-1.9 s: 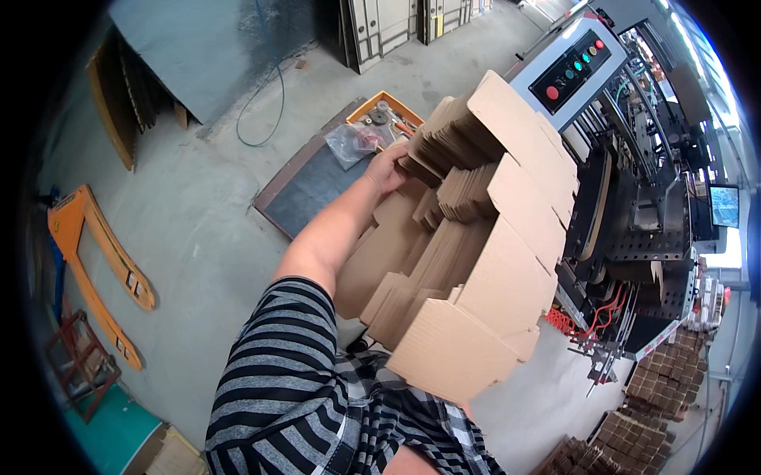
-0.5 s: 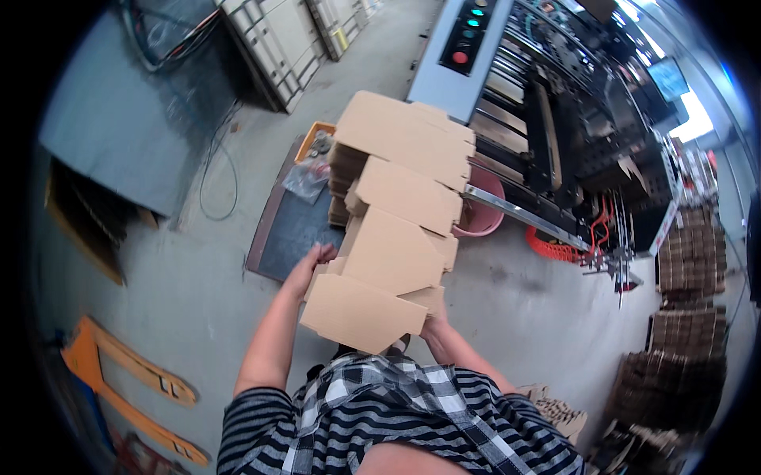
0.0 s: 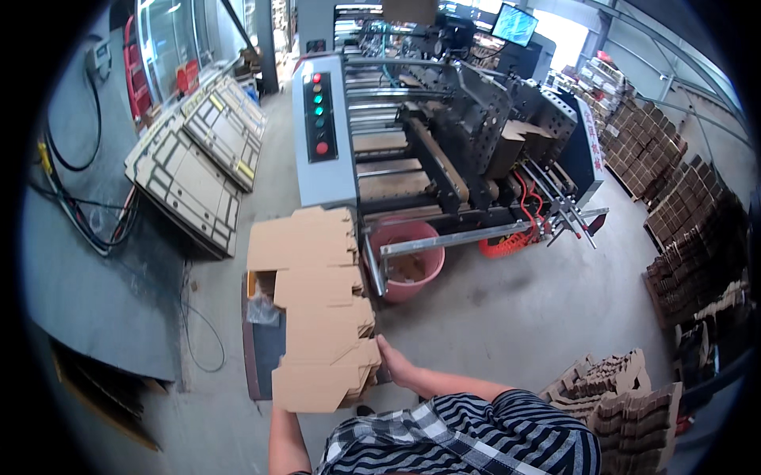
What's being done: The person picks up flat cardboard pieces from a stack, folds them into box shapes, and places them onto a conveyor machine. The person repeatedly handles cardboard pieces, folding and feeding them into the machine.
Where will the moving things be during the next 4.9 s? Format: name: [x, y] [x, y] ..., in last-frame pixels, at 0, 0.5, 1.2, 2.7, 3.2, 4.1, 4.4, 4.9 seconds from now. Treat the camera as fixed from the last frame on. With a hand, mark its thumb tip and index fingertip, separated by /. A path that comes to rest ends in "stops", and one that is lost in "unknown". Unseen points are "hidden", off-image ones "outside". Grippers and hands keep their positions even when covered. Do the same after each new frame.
stack of flat brown die-cut cardboard blanks: [319, 309] [303, 299] [303, 299] [303, 299] [303, 299] [291, 310] stops
left hand: [291, 358]/[299, 351] [322, 419]/[326, 420] [449, 356]/[445, 349] [395, 283]/[381, 273] [342, 315]/[322, 309] [305, 434]/[297, 430] [306, 421]/[303, 413] [304, 423]/[300, 417]
right hand: [378, 336]/[361, 341] [457, 357]/[454, 364] [513, 342]/[509, 349] [450, 263]/[442, 266] [429, 259]/[418, 262] [286, 237]/[291, 236] [289, 246]/[295, 243] [293, 241]/[299, 245]

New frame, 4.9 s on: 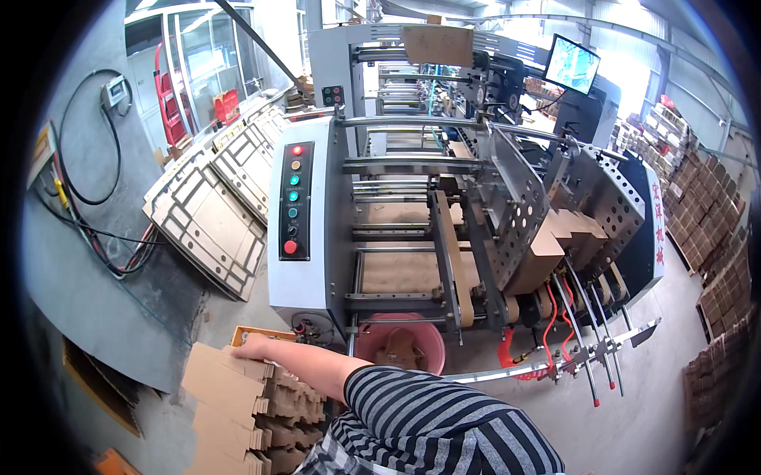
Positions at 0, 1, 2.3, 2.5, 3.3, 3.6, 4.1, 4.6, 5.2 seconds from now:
right hand: [234, 355]/[250, 351] [237, 338]/[251, 340] [231, 351]/[242, 348] [227, 351]/[240, 351] [231, 347]/[249, 348] [232, 339]/[252, 340] [230, 355]/[242, 351] [228, 357]/[237, 351] [230, 343]/[233, 338]

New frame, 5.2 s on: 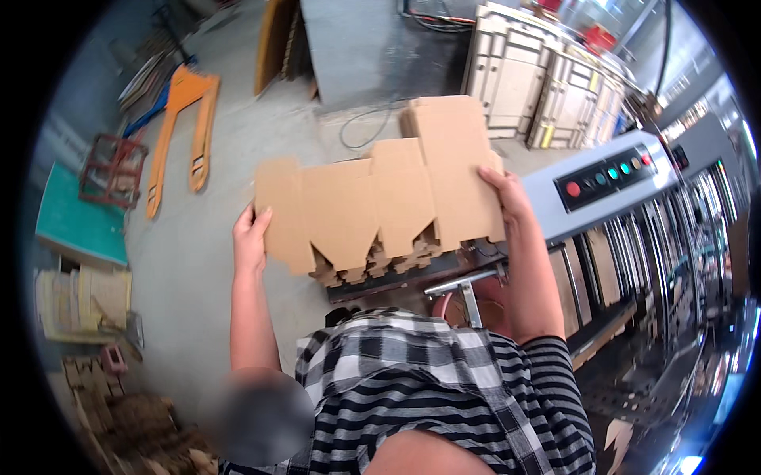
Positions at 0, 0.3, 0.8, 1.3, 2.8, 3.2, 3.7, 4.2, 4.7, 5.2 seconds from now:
stack of flat brown die-cut cardboard blanks: [378, 196] [367, 171] [366, 190] [367, 188] [381, 176] [381, 178] [385, 173] [390, 179] stops
left hand: [268, 210]/[265, 196] [246, 191]/[219, 162] [273, 220]/[233, 178] [282, 220]/[242, 173] [390, 196]/[360, 161] [389, 202]/[361, 162] [368, 193]/[346, 157] [396, 203]/[369, 165] [460, 193]/[428, 123] [465, 185]/[427, 132]
right hand: [480, 169]/[476, 166] [490, 166]/[491, 140] [485, 190]/[483, 166] [476, 196]/[474, 166] [470, 193]/[470, 162] [470, 195]/[470, 166] [454, 186]/[465, 142] [483, 195]/[484, 168] [482, 189]/[483, 169] [477, 189]/[481, 168]

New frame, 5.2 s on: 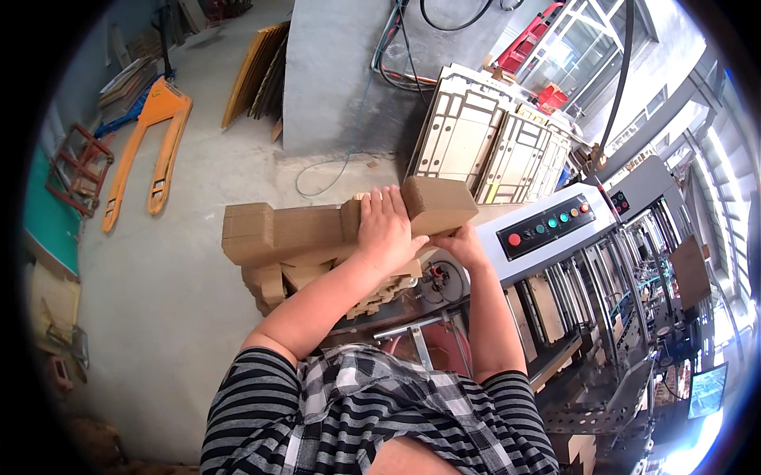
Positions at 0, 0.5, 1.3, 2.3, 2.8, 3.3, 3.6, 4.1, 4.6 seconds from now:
left hand: [421, 236]/[392, 188] [415, 230]/[392, 187] [324, 242]/[316, 198] [317, 241]/[314, 199] [320, 245]/[314, 202] [322, 246]/[316, 203] stops
right hand: [430, 240]/[434, 222] [435, 238]/[435, 220] [411, 236]/[423, 201] [407, 246]/[422, 200] [410, 268]/[422, 251] [355, 262]/[359, 236] [343, 251]/[353, 217] [330, 226]/[342, 195] [326, 227]/[337, 197]

